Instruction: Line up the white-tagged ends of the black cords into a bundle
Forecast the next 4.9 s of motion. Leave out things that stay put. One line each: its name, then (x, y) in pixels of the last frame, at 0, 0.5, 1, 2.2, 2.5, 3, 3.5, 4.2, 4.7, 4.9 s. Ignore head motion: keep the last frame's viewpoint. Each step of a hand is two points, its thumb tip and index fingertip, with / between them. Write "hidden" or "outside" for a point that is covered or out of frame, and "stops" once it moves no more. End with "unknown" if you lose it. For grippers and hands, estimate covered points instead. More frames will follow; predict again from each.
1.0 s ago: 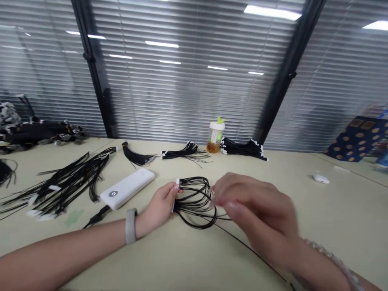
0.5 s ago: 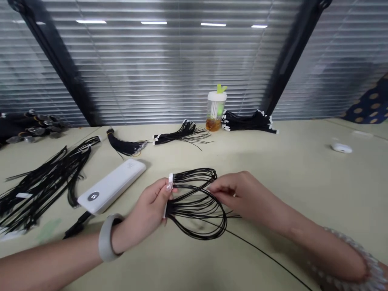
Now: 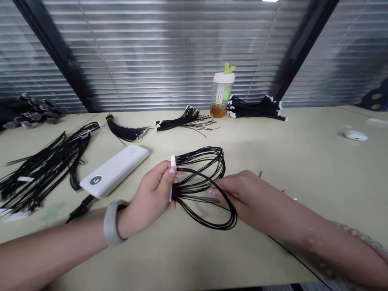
black cord bundle with white connectors: (201, 189) (203, 184) (202, 181) (208, 196) (208, 198) (207, 201) (208, 207) (205, 185) (200, 181) (200, 181)
left hand: (176, 167)/(178, 180) (176, 165)/(177, 179) (179, 162)/(178, 178) (187, 167)/(186, 182) (187, 168)/(185, 182) (189, 170)/(188, 184) (193, 174)/(192, 188) (181, 163)/(184, 174) (177, 161)/(180, 174) (178, 161)/(181, 175)
right hand: (214, 192)/(230, 209) (199, 199)/(208, 211) (202, 197)/(204, 204) (227, 160)/(215, 146) (212, 177)/(214, 182) (211, 179)/(216, 186) (209, 182)/(212, 187) (211, 180)/(233, 187) (203, 204)/(212, 205) (210, 194)/(216, 203)

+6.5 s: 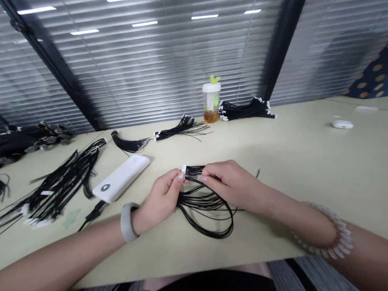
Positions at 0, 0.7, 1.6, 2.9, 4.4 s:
black cord bundle with white connectors: (205, 199) (207, 201) (195, 174) (189, 168) (206, 207)
left hand: (184, 175)/(184, 189) (186, 177)/(184, 192) (173, 162)/(177, 173) (168, 158)/(173, 169) (188, 177)/(186, 192)
right hand: (202, 177)/(211, 189) (202, 176)/(209, 187) (220, 157)/(225, 166) (232, 134)/(226, 129) (201, 181)/(204, 188)

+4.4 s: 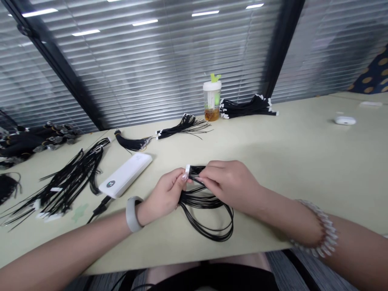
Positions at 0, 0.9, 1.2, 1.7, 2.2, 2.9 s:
black cord bundle with white connectors: (206, 201) (191, 167) (193, 168) (203, 187) (207, 197) (208, 200)
left hand: (189, 173)/(187, 188) (168, 155)/(174, 165) (172, 157)/(178, 167) (182, 169)/(186, 180) (185, 175)/(184, 189) (187, 177)/(184, 191)
right hand: (202, 177)/(204, 184) (220, 180)/(221, 185) (224, 143)/(216, 136) (205, 170)/(211, 176) (204, 176)/(207, 185) (202, 179)/(207, 188)

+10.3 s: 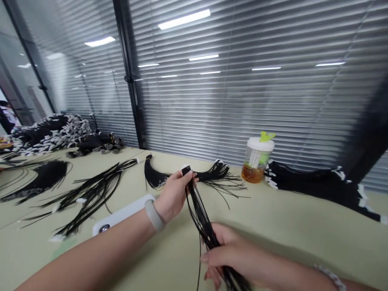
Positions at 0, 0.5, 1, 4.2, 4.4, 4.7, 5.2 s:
black cord bundle with white connectors: (205, 226) (213, 205) (227, 209) (194, 216) (230, 224) (222, 206) (233, 227)
left hand: (192, 174)/(192, 174) (190, 193)/(183, 190) (195, 204)/(194, 200) (184, 192)/(183, 194) unknown
right hand: (204, 261)/(200, 247) (239, 216)/(239, 217) (249, 201)/(243, 204) unknown

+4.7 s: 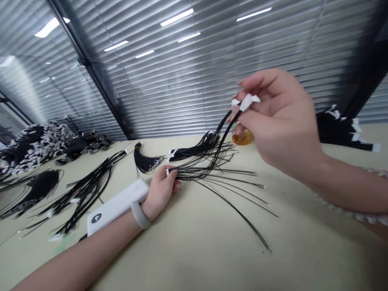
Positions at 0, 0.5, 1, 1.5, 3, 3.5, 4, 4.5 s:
black cord bundle with white connectors: (205, 171) (220, 188) (214, 205) (223, 235) (216, 216) (221, 225) (224, 232) (222, 226)
left hand: (178, 170)/(177, 171) (186, 179)/(188, 179) (185, 178)/(183, 174) (199, 186)/(197, 205) (182, 181)/(187, 194) (188, 186)/(186, 199) (190, 192)/(188, 202) (187, 186)/(186, 195)
right hand: (238, 116)/(241, 92) (214, 140)/(205, 142) (204, 169)/(197, 170) (200, 187)/(191, 179) (235, 196)/(240, 203) (217, 212)/(229, 217) (200, 219)/(204, 219) (205, 218)/(200, 214)

